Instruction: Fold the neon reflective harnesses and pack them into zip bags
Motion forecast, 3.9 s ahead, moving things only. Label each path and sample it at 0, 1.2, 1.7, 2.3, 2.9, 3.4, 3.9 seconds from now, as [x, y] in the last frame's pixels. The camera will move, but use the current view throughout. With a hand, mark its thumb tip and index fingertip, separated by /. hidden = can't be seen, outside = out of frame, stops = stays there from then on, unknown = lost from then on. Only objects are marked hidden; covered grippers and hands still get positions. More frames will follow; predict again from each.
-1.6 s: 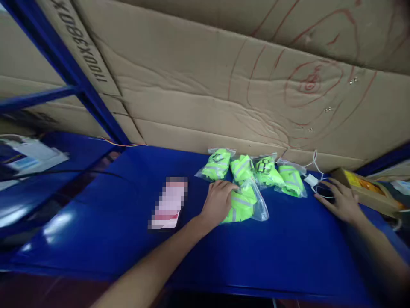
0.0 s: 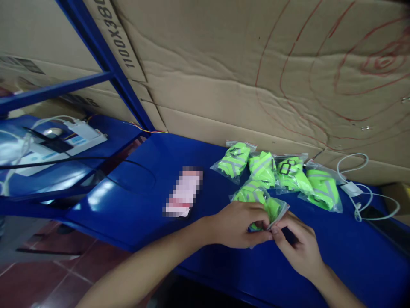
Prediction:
neon reflective harness: [258, 198] [273, 198] [280, 214] [279, 238] [264, 213] hidden hidden
neon reflective harness: [234, 160] [234, 160] [234, 160] [234, 160] [239, 155] [271, 198] [258, 204]
clear zip bag: [264, 204] [266, 200] [323, 194] [353, 215] [366, 217] stops
clear zip bag: [233, 161] [233, 161] [233, 161] [233, 161] [237, 156] [277, 202] [261, 206]
left hand: [273, 239]/[265, 234] [238, 177]/[241, 184] [252, 189]/[258, 183] [265, 234]/[275, 216] [248, 164]/[244, 143] [256, 210]/[286, 213] [262, 228]/[272, 216]
right hand: [273, 228]/[274, 235] [296, 200]/[300, 202] [337, 175]/[348, 172] [392, 205]/[401, 211] [283, 256]/[279, 234] [272, 225]/[268, 201] [283, 210]/[277, 201]

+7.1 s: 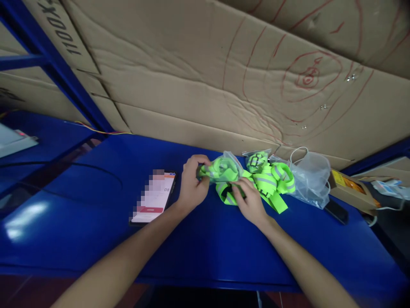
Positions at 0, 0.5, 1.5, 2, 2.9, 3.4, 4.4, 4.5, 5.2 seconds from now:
neon reflective harness: [229, 192] [229, 192] [229, 192] [229, 192] [229, 192] [229, 192] [229, 192] [229, 192] [243, 189]
neon reflective harness: [220, 169] [228, 182] [218, 180] [220, 181] [249, 170] [253, 158] [228, 174] [226, 172] [212, 164]
clear zip bag: [223, 169] [233, 185] [218, 182] [220, 182] [244, 169] [270, 138] [334, 147] [317, 163] [306, 164]
left hand: [203, 178]/[209, 166] [224, 189]/[227, 184] [237, 200]/[234, 198] [234, 196]/[233, 201] [210, 164]/[212, 167] [232, 194]/[223, 166] [229, 189]/[223, 164] [228, 189]/[236, 173] [236, 205]/[241, 201]
right hand: [235, 191]/[231, 189] [241, 197]/[243, 196] [240, 193]/[239, 201] [238, 196]/[237, 206] [268, 174]/[264, 183] [280, 139]/[276, 146] [361, 150]/[374, 145] [347, 160]/[369, 154] [253, 161]/[263, 142]

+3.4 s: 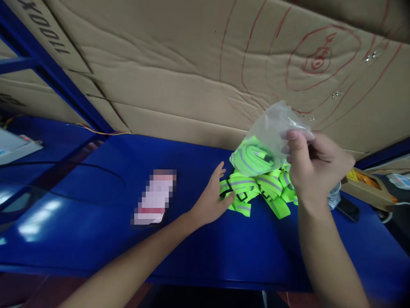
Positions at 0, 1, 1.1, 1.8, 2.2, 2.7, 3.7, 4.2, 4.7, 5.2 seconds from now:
neon reflective harness: [240, 192] [240, 192] [240, 192] [244, 188] [242, 166] [238, 160] stops
neon reflective harness: [252, 157] [228, 174] [225, 172] [209, 164] stops
neon reflective harness: [261, 160] [261, 160] [261, 160] [258, 154] [280, 148] [242, 187] [246, 186] [247, 187] [243, 188] [253, 179]
clear zip bag: [270, 135] [346, 140] [326, 158] [314, 161] stops
clear zip bag: [261, 158] [261, 158] [261, 158] [256, 150] [279, 144] [238, 185] [243, 197] [245, 202] [238, 188] [247, 178]
left hand: [234, 193]/[223, 164] [231, 188]/[222, 163] [229, 189]/[236, 172] [237, 205]/[243, 201] [239, 206]/[245, 199] [236, 189]/[234, 180] [251, 220]/[238, 215] [247, 208]/[241, 213] [220, 177]/[214, 179] [214, 172]/[215, 175]
right hand: [283, 135]/[279, 142] [377, 143]/[394, 136] [361, 153]/[387, 146] [256, 158]/[266, 137] [280, 157]/[305, 120] [250, 194]/[246, 178] [244, 207]/[243, 205] [246, 204]/[245, 202] [264, 178]/[259, 175] [269, 165]/[275, 164]

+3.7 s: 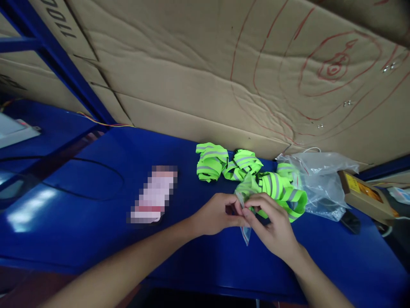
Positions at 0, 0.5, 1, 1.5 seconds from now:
clear zip bag: [247, 201] [248, 206] [241, 192] [249, 183]
left hand: [254, 226]/[240, 219] [250, 213]/[243, 217] [225, 178]/[218, 180] [218, 173]/[219, 175]
right hand: [247, 211]/[246, 210] [250, 208]/[248, 207] [269, 183]/[263, 179] [276, 170]/[282, 169]

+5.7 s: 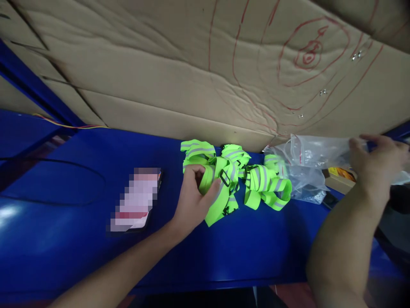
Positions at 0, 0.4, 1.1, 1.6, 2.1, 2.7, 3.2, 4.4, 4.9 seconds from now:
neon reflective harness: [218, 188] [216, 182] [205, 180] [205, 185] [201, 171] [194, 176] stops
neon reflective harness: [274, 163] [274, 163] [274, 163] [273, 160] [279, 142] [239, 184] [242, 189] [272, 159] [229, 173]
clear zip bag: [322, 151] [321, 166] [321, 166] hidden hidden hidden hidden hidden hidden
clear zip bag: [275, 162] [275, 162] [275, 162] [275, 158] [281, 142] [239, 188] [240, 187] [282, 146] hidden
left hand: [215, 180]/[205, 174] [235, 207]/[239, 193] [233, 208]/[240, 202] [237, 227]/[238, 227] [228, 205]/[231, 206] [235, 194]/[232, 202] [237, 203]/[241, 211] [238, 213]/[238, 218] [232, 210]/[233, 216]
right hand: [352, 136]/[364, 131] [279, 148]/[279, 145] [240, 155]/[239, 146] [266, 160]/[271, 154] [283, 136]/[287, 121] [245, 205]/[240, 204] [242, 207]/[242, 201] [324, 117]/[330, 115] unknown

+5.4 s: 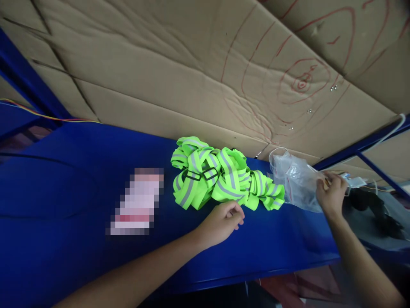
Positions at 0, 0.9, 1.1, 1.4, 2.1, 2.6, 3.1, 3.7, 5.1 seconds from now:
neon reflective harness: [265, 191] [265, 191] [265, 191] [265, 191] [248, 187] [244, 181] [251, 186] [262, 184] [262, 174]
neon reflective harness: [197, 178] [197, 178] [197, 178] [197, 178] [190, 177] [193, 165] [205, 166] [219, 174] [258, 214]
neon reflective harness: [231, 175] [231, 175] [231, 175] [231, 175] [228, 181] [228, 168] [230, 173] [236, 168] [233, 166]
left hand: [243, 216]/[243, 221] [246, 220]/[243, 227] [245, 220]/[244, 226] [247, 226]/[248, 230] [203, 212]/[212, 187] [206, 187]/[217, 165] [201, 182]/[209, 162] [209, 186]/[214, 172] [233, 245]/[240, 187]

